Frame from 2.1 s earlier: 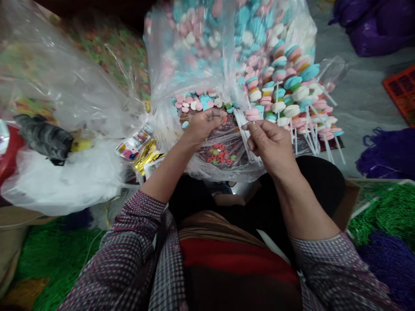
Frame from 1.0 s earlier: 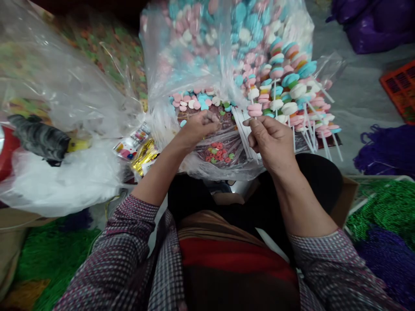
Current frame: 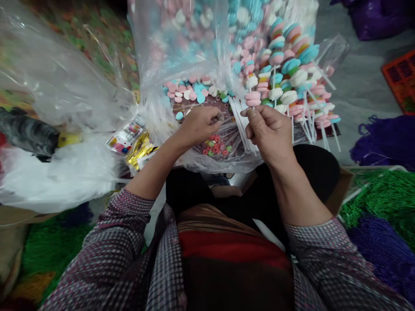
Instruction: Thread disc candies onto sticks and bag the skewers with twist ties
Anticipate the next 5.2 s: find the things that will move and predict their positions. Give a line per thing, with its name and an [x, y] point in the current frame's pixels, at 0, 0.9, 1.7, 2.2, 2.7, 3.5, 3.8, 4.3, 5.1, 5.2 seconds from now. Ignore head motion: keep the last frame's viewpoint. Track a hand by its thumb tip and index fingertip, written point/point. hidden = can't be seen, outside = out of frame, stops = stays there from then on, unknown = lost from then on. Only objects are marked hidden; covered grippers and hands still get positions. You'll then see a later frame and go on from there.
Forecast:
white stick with pink disc candy: [253, 99] [251, 99] [265, 93] [262, 94] [254, 99] [233, 114] [222, 123] [224, 122] [245, 104] [242, 106]
left hand: [216, 121]/[220, 121] [221, 143]/[218, 142] [226, 126]/[223, 129] [219, 95]/[227, 92] [199, 111]/[204, 108] [207, 100]/[209, 99] [205, 98]/[209, 98] [210, 108]/[214, 104] [207, 110]/[209, 113] [207, 110]/[209, 112]
right hand: [245, 105]/[241, 119] [244, 106]/[240, 118] [256, 99]/[249, 111] [257, 99]/[248, 113] [247, 105]/[242, 120] [228, 120]/[234, 137] [221, 130]/[228, 144] [222, 128]/[227, 142] [242, 110]/[234, 122] [238, 113]/[233, 125]

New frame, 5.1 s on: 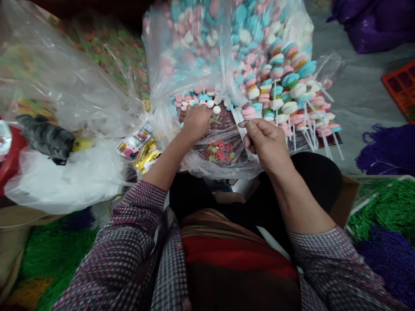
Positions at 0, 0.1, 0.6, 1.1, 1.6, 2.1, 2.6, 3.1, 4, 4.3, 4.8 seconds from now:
white stick with pink disc candy: [249, 113] [245, 115] [233, 127] [239, 128] [248, 114] [248, 113] [238, 118] [245, 112] [238, 115] [220, 131] [221, 132]
green gummy ring: hidden hidden [214, 109] [234, 124] [245, 105] [244, 104] [234, 110] [242, 103] [235, 106] [214, 123] [214, 127]
white disc candy: hidden hidden hidden [205, 112] [205, 112] [203, 123] [207, 119] [232, 126] [226, 132] [206, 112] [202, 111]
left hand: [211, 118]/[213, 120] [212, 118]/[213, 120] [210, 105]/[216, 114] [234, 125]/[232, 125] [201, 111]/[205, 113] [199, 120]/[202, 118] [210, 123]/[212, 118] [237, 128]/[233, 123] [229, 125]/[229, 128] [202, 108]/[212, 109] [199, 109]/[195, 96]
right hand: [246, 119]/[238, 129] [242, 122]/[237, 133] [230, 132]/[234, 145] [233, 129]/[237, 147] [245, 120]/[239, 130] [244, 121]/[239, 132] [232, 126]/[236, 137] [238, 124]/[242, 134] [234, 127]/[235, 133] [224, 141]/[219, 144] [226, 143]/[222, 148]

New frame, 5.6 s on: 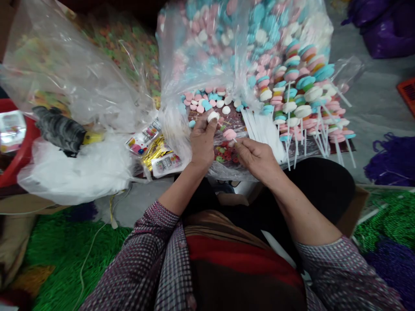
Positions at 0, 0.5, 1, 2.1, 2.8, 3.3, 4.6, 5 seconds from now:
white stick with pink disc candy: [230, 135] [243, 128] [259, 119] [239, 133] [238, 135] [235, 136] [237, 135] [233, 137]
green gummy ring: [223, 129] [238, 121] [257, 111] [235, 127] [233, 129] [231, 131] [233, 129] [229, 131]
white disc candy: [213, 117] [241, 131] [256, 102] [230, 122] [229, 124] [227, 126] [229, 123] [225, 125]
left hand: [212, 116]/[212, 105] [236, 126]/[245, 114] [194, 124]/[197, 125] [214, 107]/[218, 110] [211, 113]/[214, 115] [214, 108]/[213, 115] [217, 112]/[223, 111] [213, 106]/[220, 113]
right hand: [232, 143]/[232, 153] [234, 134]/[235, 148] [255, 122]/[249, 133] [238, 139]/[240, 151] [240, 140]/[238, 148] [238, 143]/[232, 145] [239, 140]/[236, 148] [234, 142]/[236, 155]

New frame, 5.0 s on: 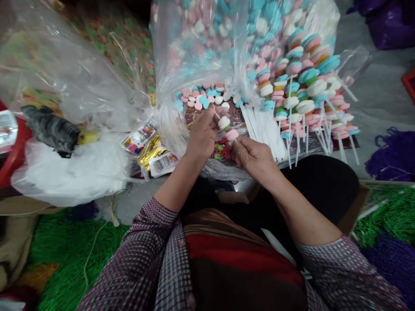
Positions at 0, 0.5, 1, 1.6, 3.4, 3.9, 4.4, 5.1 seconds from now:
white stick with pink disc candy: [232, 135] [231, 136] [231, 137] [229, 139] [239, 129] [238, 133] [243, 132] [229, 134]
green gummy ring: [228, 129] [228, 129] [228, 130] [227, 132] [236, 121] [236, 126] [232, 128] [228, 130]
white disc candy: [224, 123] [225, 122] [226, 122] [224, 125] [233, 112] [236, 117] [243, 121] [226, 125]
left hand: [210, 103]/[218, 110] [212, 100]/[224, 103] [216, 102]/[224, 107] [213, 106]/[225, 107] unknown
right hand: [233, 140]/[235, 154] [231, 141]/[227, 150] [230, 144]/[222, 145] [228, 148]/[220, 143] [243, 135]/[234, 133] [235, 141]/[227, 143] [238, 138]/[229, 140] [227, 142]/[219, 143]

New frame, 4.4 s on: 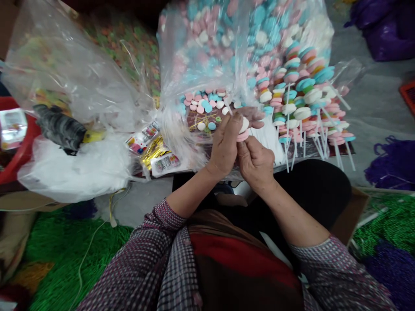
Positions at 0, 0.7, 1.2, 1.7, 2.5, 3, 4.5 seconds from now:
white stick with pink disc candy: [243, 136] [229, 137] [277, 111] [241, 131] [239, 132] [248, 123] [237, 132]
green gummy ring: [233, 131] [228, 133] [279, 103] [239, 125] [236, 128] [246, 116] [233, 126]
white disc candy: [243, 125] [227, 128] [281, 94] [235, 119] [232, 123] [244, 109] [228, 121]
green gummy ring: hidden hidden hidden [219, 110] [228, 116] [241, 102] [224, 115]
left hand: [242, 106]/[256, 115] [223, 106]/[230, 111] [217, 110]/[220, 111] [220, 107]/[215, 111] [227, 112]/[223, 98] [211, 125]/[208, 125] [216, 108]/[213, 99]
right hand: [238, 141]/[230, 143] [228, 145]/[220, 146] [277, 110]/[263, 122] [240, 134]/[245, 151] [236, 135]/[236, 150] [246, 128]/[239, 137] [237, 137]/[236, 147]

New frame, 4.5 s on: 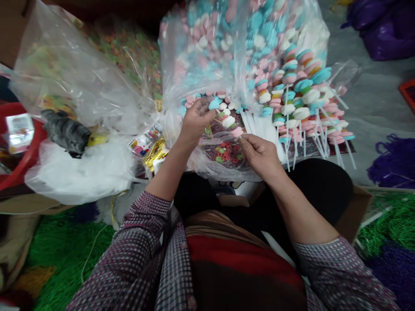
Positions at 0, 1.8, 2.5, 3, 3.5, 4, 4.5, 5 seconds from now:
white stick with pink disc candy: [237, 132] [240, 126] [279, 89] stops
bare white stick: hidden hidden hidden hidden [240, 121] [237, 124] [233, 126] [218, 117]
left hand: [217, 110]/[213, 101] [219, 116]/[217, 99] [216, 126]/[223, 118] [218, 129]/[226, 125] [224, 126]/[229, 121] [236, 121]/[234, 126] [223, 115]/[223, 105] [188, 108]/[186, 106]
right hand: [237, 138]/[236, 147] [247, 129]/[244, 136] [284, 91]/[279, 88] [258, 130]/[256, 130] [247, 133]/[244, 133] [241, 134]/[238, 135] [239, 136]/[233, 136] [246, 124]/[241, 121]

